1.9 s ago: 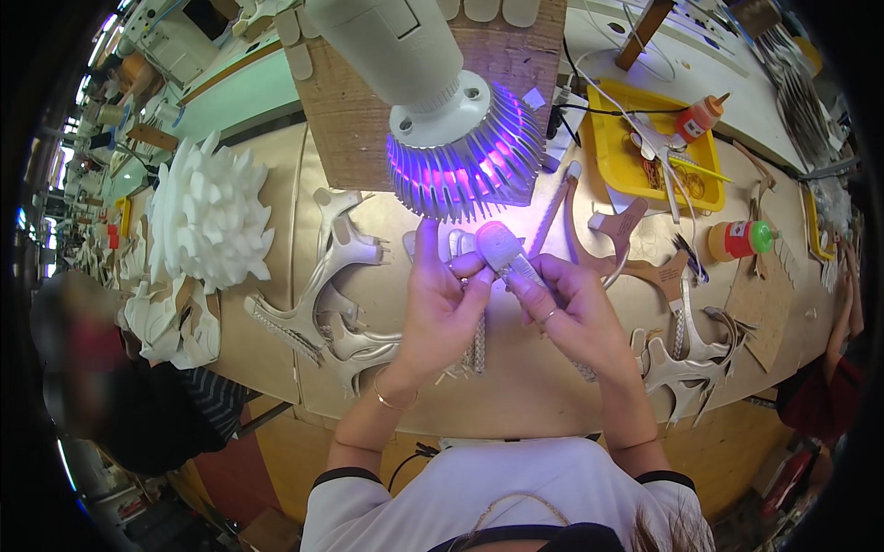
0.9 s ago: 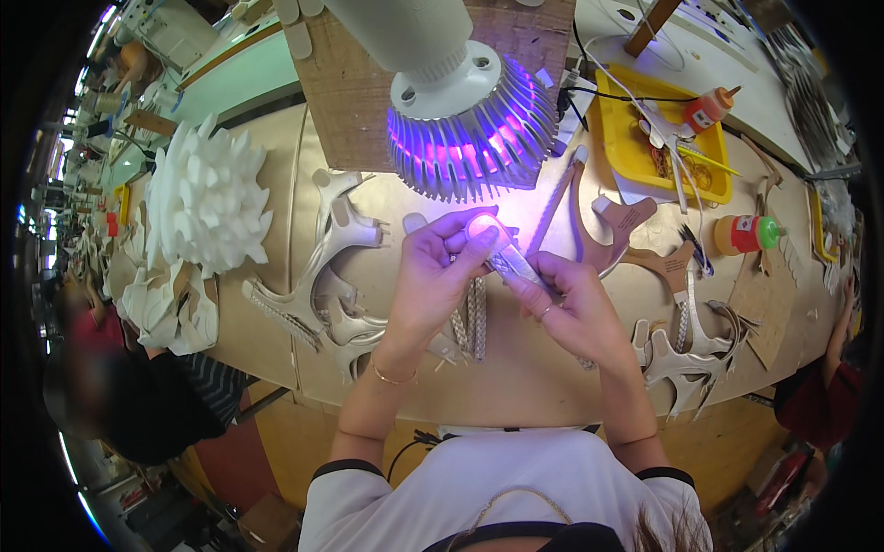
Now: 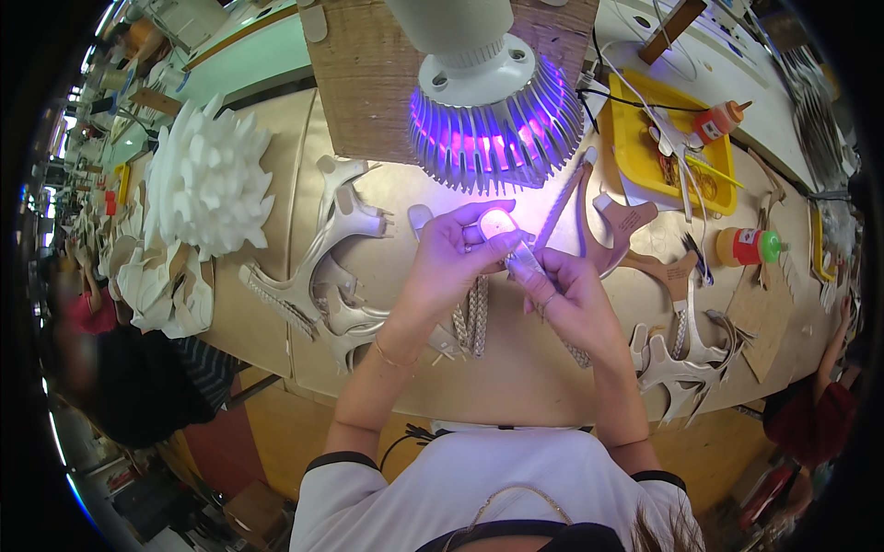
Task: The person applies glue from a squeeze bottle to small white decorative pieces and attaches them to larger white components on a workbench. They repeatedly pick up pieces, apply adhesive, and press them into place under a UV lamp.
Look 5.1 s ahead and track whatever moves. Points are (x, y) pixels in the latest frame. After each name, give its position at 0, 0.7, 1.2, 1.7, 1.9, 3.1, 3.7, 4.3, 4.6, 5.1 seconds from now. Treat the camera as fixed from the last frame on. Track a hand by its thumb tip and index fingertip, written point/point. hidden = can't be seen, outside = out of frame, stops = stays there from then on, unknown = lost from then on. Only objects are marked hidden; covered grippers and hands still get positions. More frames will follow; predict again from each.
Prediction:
silver sandal upper with braided strap: (530, 273) (539, 265) (541, 281) (420, 388) (321, 359) (302, 286) (286, 283) stops
left hand: (511, 232)/(509, 207) (509, 233)/(510, 198) (523, 258)/(523, 232) (342, 357)/(351, 326) (265, 337)/(268, 318) (296, 251)/(286, 244) (287, 261)/(263, 240) (479, 326)/(487, 314) (464, 317)/(469, 304) (519, 316)/(528, 305)
right hand: (519, 270)/(512, 275) (533, 259)/(527, 271) (531, 305)/(544, 289) (473, 457)/(463, 398) (391, 390)/(369, 353) (599, 332)/(615, 302) (645, 314)/(656, 302) (755, 285)/(756, 290) (794, 190)/(783, 200) (777, 184)/(775, 190)

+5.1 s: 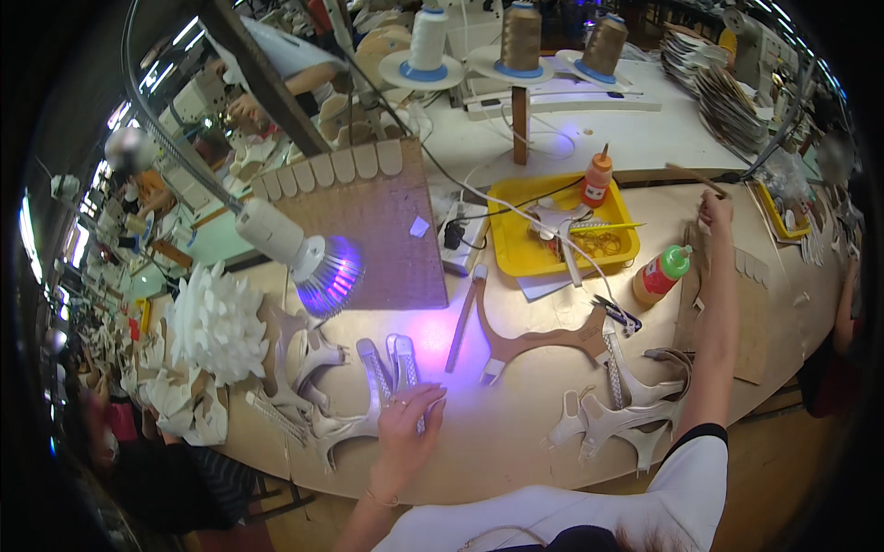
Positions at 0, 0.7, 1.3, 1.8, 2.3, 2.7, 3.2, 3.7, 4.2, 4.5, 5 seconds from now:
silver sandal upper with braided strap: (707, 200) (764, 456) (472, 436) (462, 371) (511, 366) (521, 360) (506, 364) (469, 331) (464, 329) (461, 324) (478, 346)
small rounded beige tab: (270, 217) (270, 217) (270, 217) (270, 217) (270, 217) (270, 217) (270, 217) (270, 217) (269, 212) (225, 236) (389, 327)
left hand: (437, 404)/(439, 394) (482, 455)/(485, 436) (449, 404)/(464, 393) (455, 322)/(470, 323) (390, 285)/(391, 272) (339, 212)/(326, 204) (285, 231)/(276, 224) (289, 230)/(284, 224) (279, 227)/(274, 221) (240, 244)/(238, 243) (378, 340)/(382, 330)
right hand: (704, 193)/(705, 200) (842, 371)/(830, 334) (465, 417)/(454, 415) (467, 324)/(462, 337) (512, 315)/(505, 321) (531, 330)/(533, 340) (516, 340)/(521, 349) (473, 309)/(475, 308) (439, 271)/(448, 270) (445, 261)/(452, 258) (486, 317)/(488, 325)

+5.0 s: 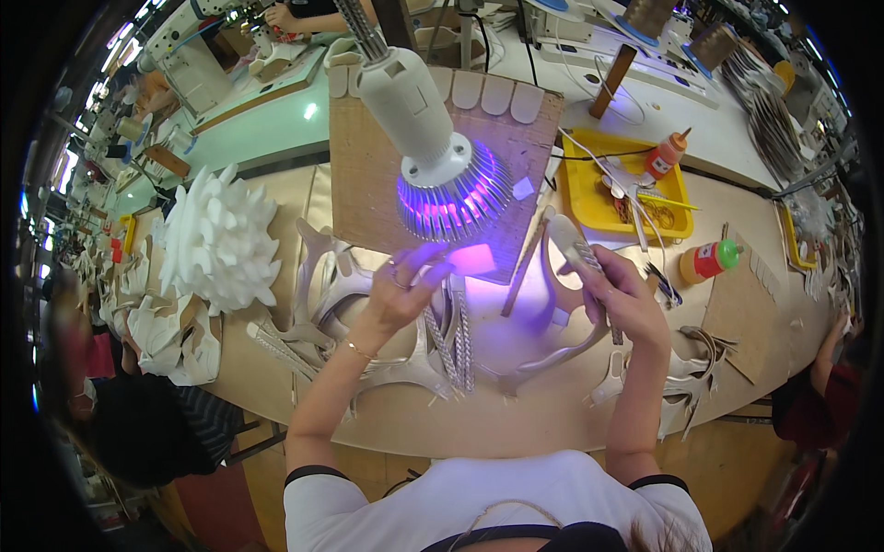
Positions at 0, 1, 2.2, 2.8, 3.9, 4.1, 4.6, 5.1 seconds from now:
silver sandal upper with braided strap: (594, 297) (563, 320) (528, 310) (526, 307) (526, 310) stops
small rounded beige tab: (471, 259) (495, 291) hidden hidden (457, 263) stops
left hand: (435, 272)/(447, 262) (488, 291)/(487, 263) (445, 270)/(420, 239) (439, 266)/(426, 249) (460, 269)/(447, 243) (458, 268)/(447, 244) (459, 265)/(458, 249) (470, 266)/(465, 247)
right hand: (579, 265)/(572, 273) (528, 303)/(515, 296) (485, 276)/(487, 281) (483, 275)/(488, 279) (480, 283)/(485, 299) (482, 283)/(483, 297) (487, 282)/(485, 293) (496, 284)/(497, 299)

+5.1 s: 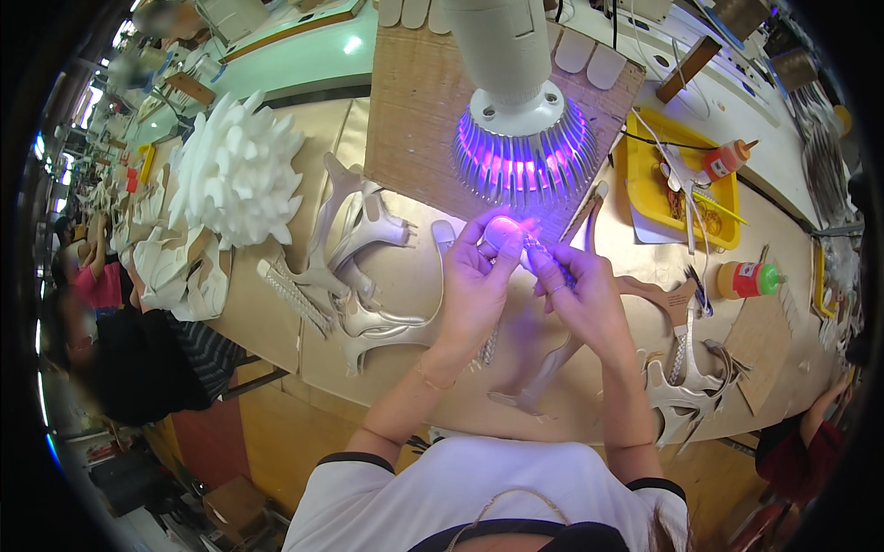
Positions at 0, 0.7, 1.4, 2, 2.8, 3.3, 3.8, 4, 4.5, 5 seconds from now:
silver sandal upper with braided strap: (559, 293) (652, 345) (451, 311) (441, 286) stops
small rounded beige tab: (503, 230) (636, 209) (445, 251) (449, 251) (449, 251) (449, 251) hidden hidden hidden hidden
silver sandal upper with braided strap: (638, 287) (638, 287) (638, 287) (604, 277) (589, 537) (625, 418) (654, 330) (635, 287) (593, 234) (644, 365)
small rounded beige tab: (573, 51) (573, 51) (573, 51) (573, 51) (573, 51) (573, 51) (573, 51) (573, 51) (540, 38) (517, 264)
left hand: (516, 233)/(512, 210) (558, 408)/(568, 358) (451, 340)/(445, 303) (595, 216)/(594, 197) (563, 474)/(598, 422) (625, 356)/(611, 331) (535, 132)/(545, 112) (562, 90)/(577, 72) (549, 61)/(553, 58) (516, 302)/(541, 317)
right hand: (539, 257)/(536, 272) (648, 326)/(631, 331) (608, 490)/(616, 447) (660, 525)/(666, 486) (727, 538)/(756, 495) (615, 375)/(608, 336) (634, 283)/(628, 273) (605, 247)/(598, 235) (573, 181)/(575, 181) (558, 327)/(555, 300)

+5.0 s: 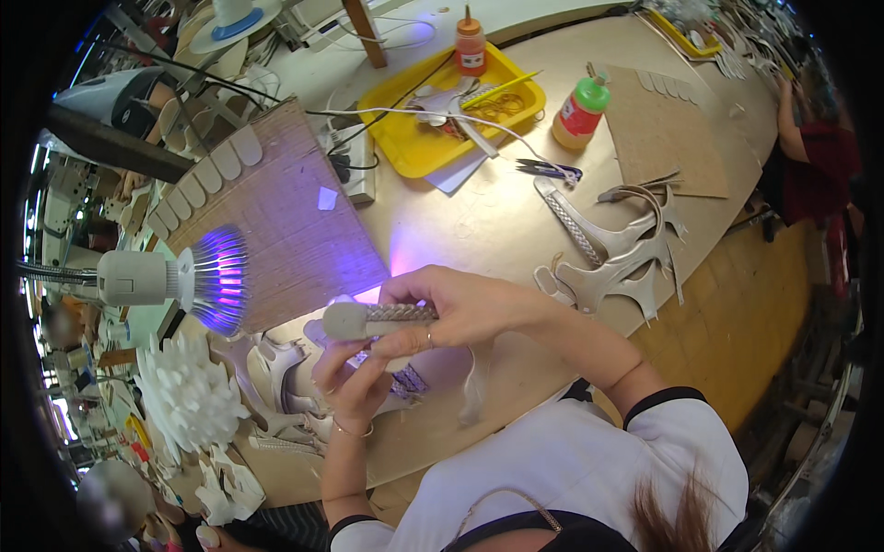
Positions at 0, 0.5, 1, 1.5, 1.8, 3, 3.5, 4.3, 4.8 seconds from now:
silver sandal upper with braided strap: (449, 328) (435, 298) (449, 249) (388, 279) (383, 277) (385, 279) (391, 275) (393, 284) (390, 282)
small rounded beige tab: (320, 333) (372, 303) (330, 254) (332, 258) (329, 261) (328, 269) stops
left hand: (370, 345)/(380, 346) (382, 312)/(384, 282) (329, 264)/(320, 242) (334, 279)/(308, 258) (329, 279)/(302, 258) (318, 277)/(310, 257) (315, 275)/(324, 259) (325, 272)/(340, 267) (337, 267)/(321, 261)
right hand: (383, 349)/(385, 323) (380, 299)/(388, 259) (409, 203)/(413, 218) (357, 263)/(366, 266) (356, 260)/(366, 265) (357, 267)/(367, 267) (366, 271)/(370, 271) (365, 278)/(372, 282) (352, 276)/(362, 280)

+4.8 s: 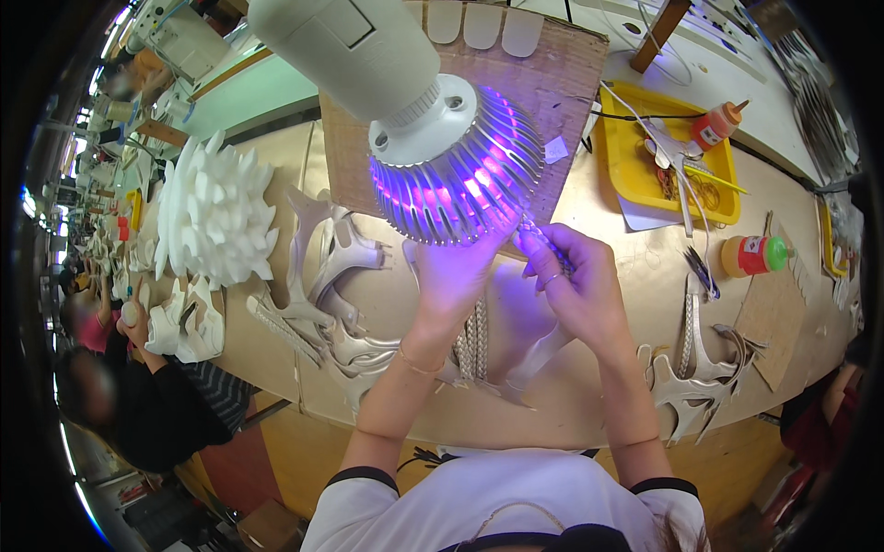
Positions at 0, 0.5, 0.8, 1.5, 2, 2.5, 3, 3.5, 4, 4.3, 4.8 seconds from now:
silver sandal upper with braided strap: (564, 279) (549, 286) (549, 282) (552, 281) (575, 308) (560, 392) (469, 345) (491, 375) stops
small rounded beige tab: (508, 223) (505, 222) (509, 214) (510, 206) (542, 214) (560, 229) (455, 268) (469, 284) stops
silver sandal upper with braided strap: (687, 392) (687, 392) (687, 392) (687, 392) (687, 392) (687, 392) (687, 392) (681, 379) (693, 385) (705, 423) (417, 519)
silver sandal upper with braided strap: hidden hidden hidden hidden hidden hidden hidden hidden (677, 396) (684, 437) (671, 405)
left hand: (503, 215)/(488, 196) (482, 199)/(498, 205) (464, 201)/(478, 195) (504, 203)/(508, 187) (553, 259)/(560, 232) (498, 449)/(504, 392) (426, 375)/(414, 332) (614, 405)/(638, 376) (648, 408)/(675, 367) (680, 415)/(708, 362) outside
right hand: (527, 242)/(521, 248) (520, 256)/(512, 259) (524, 244)/(511, 244) (530, 241)/(519, 251) (578, 252)/(560, 255) (579, 286)/(557, 283) (666, 311)/(670, 308) (734, 364)/(748, 366) (730, 362)/(733, 361) (726, 403)/(740, 403) (667, 387)/(717, 357)

